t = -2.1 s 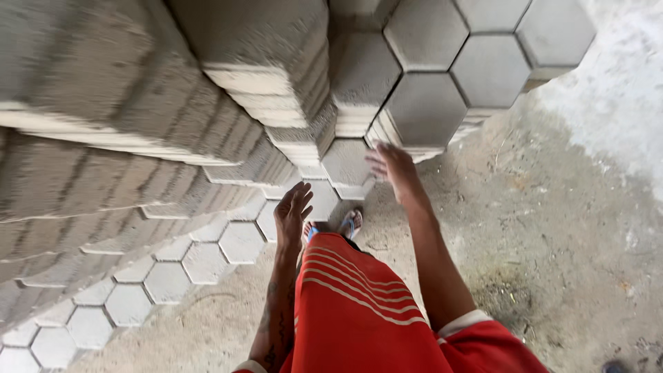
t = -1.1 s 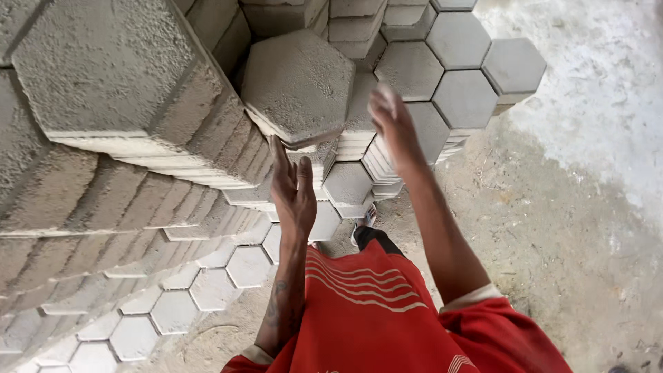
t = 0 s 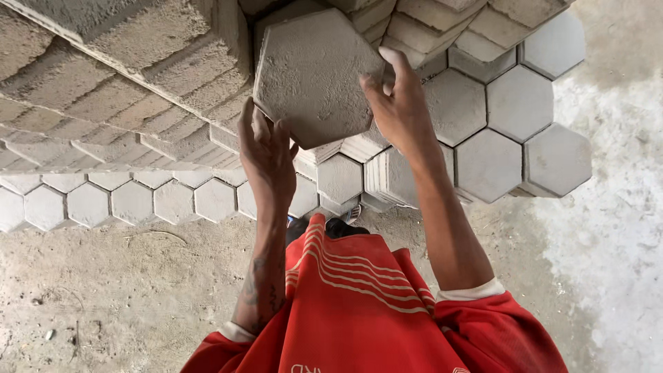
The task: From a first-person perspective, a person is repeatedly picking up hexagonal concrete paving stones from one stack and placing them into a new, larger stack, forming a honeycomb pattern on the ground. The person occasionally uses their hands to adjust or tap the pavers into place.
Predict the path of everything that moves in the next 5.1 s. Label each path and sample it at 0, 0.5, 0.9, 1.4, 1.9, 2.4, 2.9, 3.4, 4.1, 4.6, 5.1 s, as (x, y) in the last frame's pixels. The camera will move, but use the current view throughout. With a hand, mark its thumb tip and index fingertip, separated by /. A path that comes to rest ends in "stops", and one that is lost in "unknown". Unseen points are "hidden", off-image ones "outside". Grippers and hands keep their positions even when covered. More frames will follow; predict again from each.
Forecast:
grey hexagonal concrete pavers: (316, 78) (313, 79) (317, 79) (311, 89) (323, 105) (319, 168) (334, 210) (339, 187) (344, 178) stops
grey hexagonal concrete pavers: hidden hidden hidden (301, 20) (301, 20) (301, 20) (301, 20) (301, 20) (301, 20) (301, 20) (317, 52)
left hand: (280, 124)/(253, 102) (286, 118)/(242, 88) (288, 126)/(251, 88) (281, 142)/(241, 97) (272, 159)/(247, 99) (281, 206)/(261, 160) (314, 213)/(308, 195) (325, 185)/(315, 173) (326, 177)/(325, 174) (306, 179)/(305, 177) (255, 163)/(272, 155)
right hand: (361, 76)/(376, 50) (363, 55)/(364, 65) (360, 72)/(366, 84) (356, 101)/(378, 77) (360, 136)/(379, 117) (346, 201)/(371, 182) (350, 216)/(362, 214) (354, 200)/(365, 200) (359, 195)/(353, 198) (349, 197)/(355, 205) (342, 72)/(347, 74)

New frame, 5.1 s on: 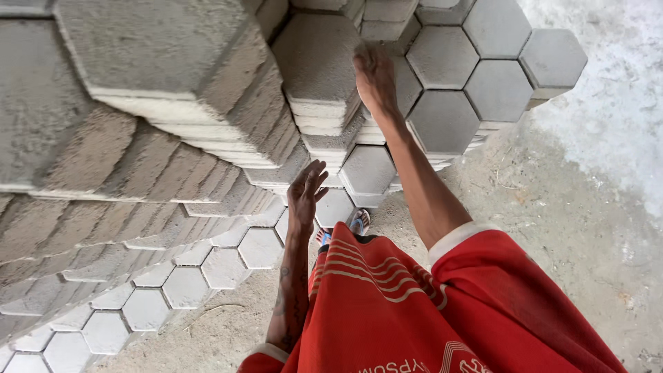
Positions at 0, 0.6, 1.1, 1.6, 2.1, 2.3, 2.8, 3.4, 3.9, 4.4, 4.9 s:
grey hexagonal concrete pavers: (316, 57) (337, 85) (337, 86) (342, 93) (344, 92) (344, 93) (348, 116) (388, 183) (379, 179) (372, 171) (372, 166)
left hand: (315, 172)/(320, 162) (332, 142)/(307, 127) (323, 145)/(304, 131) (338, 123)/(310, 116) (346, 100)/(307, 108) (345, 108)/(307, 113) (334, 149)/(304, 139) (366, 204)/(346, 188) (362, 184)/(349, 176) (354, 187)/(349, 184) (355, 176)/(356, 178)
right hand: (360, 54)/(361, 56) (396, 116)/(397, 111) (371, 67)/(377, 53) (404, 68)/(401, 68) (384, 59)/(384, 38) (384, 65)/(383, 50) (398, 106)/(398, 78) (418, 185)/(428, 174) (399, 179)/(406, 173) (397, 179)/(397, 183) (396, 178)/(393, 179)

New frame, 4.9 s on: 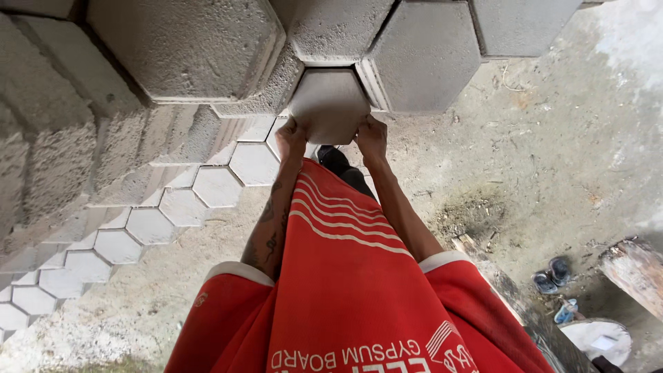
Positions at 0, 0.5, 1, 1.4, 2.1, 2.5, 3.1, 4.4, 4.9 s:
grey hexagonal concrete pavers: (329, 105) (326, 119) (326, 119) (326, 119) (326, 119) (326, 119) hidden hidden hidden
grey hexagonal concrete pavers: (186, 41) (186, 41) (206, 36) (236, 71) (234, 69) (245, 93) (316, 172) (331, 105) (327, 118)
left hand: (305, 122)/(306, 125) (288, 148)/(285, 137) (208, 241)/(218, 218) (212, 207)/(198, 163) (223, 147)/(161, 127) (224, 155)/(179, 140) (286, 217)/(255, 182) (297, 137)/(303, 128) (284, 152)/(282, 134)
right hand: (362, 118)/(360, 116) (356, 150)/(361, 144) (237, 70)/(240, 60) (300, 167)/(293, 158) (273, 65)/(278, 33) (292, 75)/(303, 30) (355, 204)/(371, 166) (365, 124)/(361, 120) (303, 151)/(351, 115)

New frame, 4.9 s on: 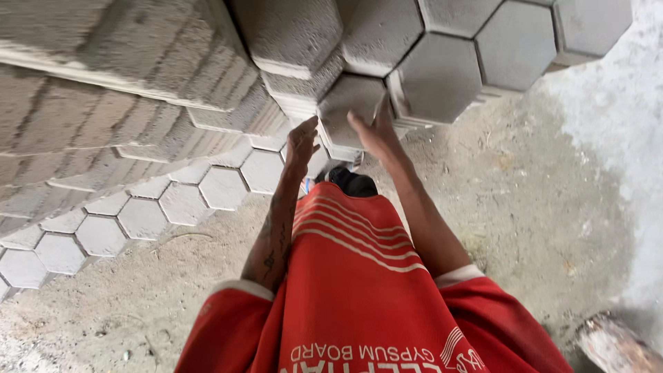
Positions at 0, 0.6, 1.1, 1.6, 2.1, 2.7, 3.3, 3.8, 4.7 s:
grey hexagonal concrete pavers: (290, 26) (294, 59) (312, 70) (332, 120) (367, 128) (371, 107) (369, 108) (357, 121) (357, 121)
left hand: (316, 131)/(315, 119) (271, 132)/(273, 115) (299, 116)/(266, 99) (301, 121)/(281, 106) (344, 129)/(330, 118) (341, 117)/(340, 129) (338, 120)/(333, 109) (300, 183)/(292, 170) (10, 212)/outside
right hand: (348, 106)/(384, 96) (324, 87)/(331, 82) (331, 35)/(342, 13) (363, 127)/(372, 115) (401, 135)/(409, 130) (399, 133)/(391, 145) (399, 129)/(391, 143) (380, 176)/(394, 155) outside

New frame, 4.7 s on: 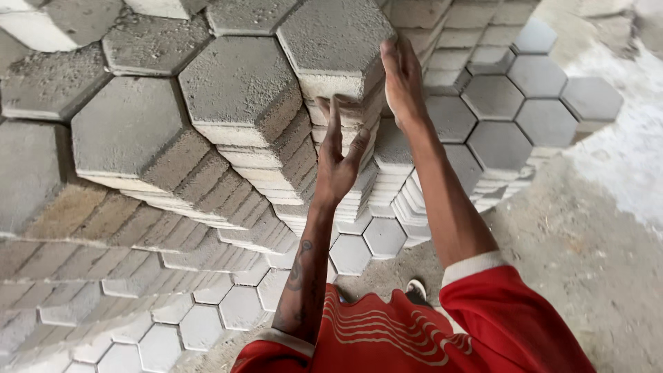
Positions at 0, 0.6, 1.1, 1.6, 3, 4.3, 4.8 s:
grey hexagonal concrete pavers: (334, 36) (361, 68) (352, 70) (367, 82) (377, 268) (377, 225) (377, 225)
left hand: (367, 132)/(332, 96) (357, 118)/(306, 97) (375, 104)/(320, 94) (388, 121)/(348, 75) (369, 254)/(359, 250) (368, 232)/(364, 234) (352, 181)/(345, 171)
right hand: (388, 43)/(385, 29) (452, 65)/(453, 55) (410, 37)/(421, 59) (441, 70)/(433, 53) (396, 256)/(401, 255) (397, 230)/(399, 233) (401, 157)/(398, 156)

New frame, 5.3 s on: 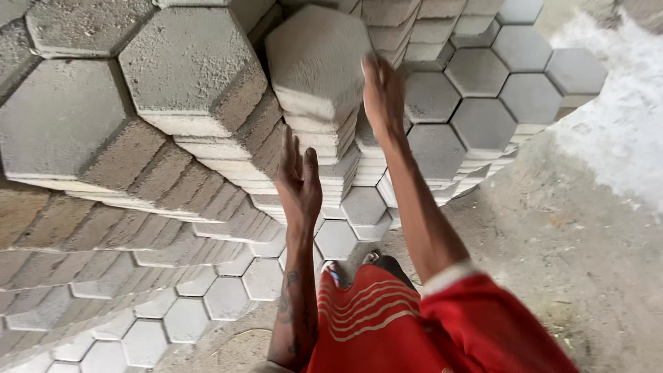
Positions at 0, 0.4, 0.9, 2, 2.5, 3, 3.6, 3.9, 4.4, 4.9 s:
grey hexagonal concrete pavers: (318, 57) (324, 74) (322, 74) (371, 133) (386, 237) (373, 212) (370, 195) (367, 199) (369, 198) (370, 178)
left hand: (310, 148)/(288, 126) (331, 105)/(287, 101) (335, 96)/(291, 110) (352, 175)/(315, 155) (370, 238)/(355, 232) (360, 220)/(349, 213) (357, 202)/(360, 205) (352, 208)/(353, 208) (354, 204)/(350, 202) (335, 191)/(333, 190)
right hand: (368, 55)/(365, 77) (416, 69)/(409, 66) (358, 16)/(359, 26) (420, 119)/(426, 102) (407, 232)/(413, 230) (388, 209)/(393, 206) (385, 203)/(384, 202) (386, 206)/(386, 205) (389, 211)/(387, 209) (389, 176)/(387, 180)

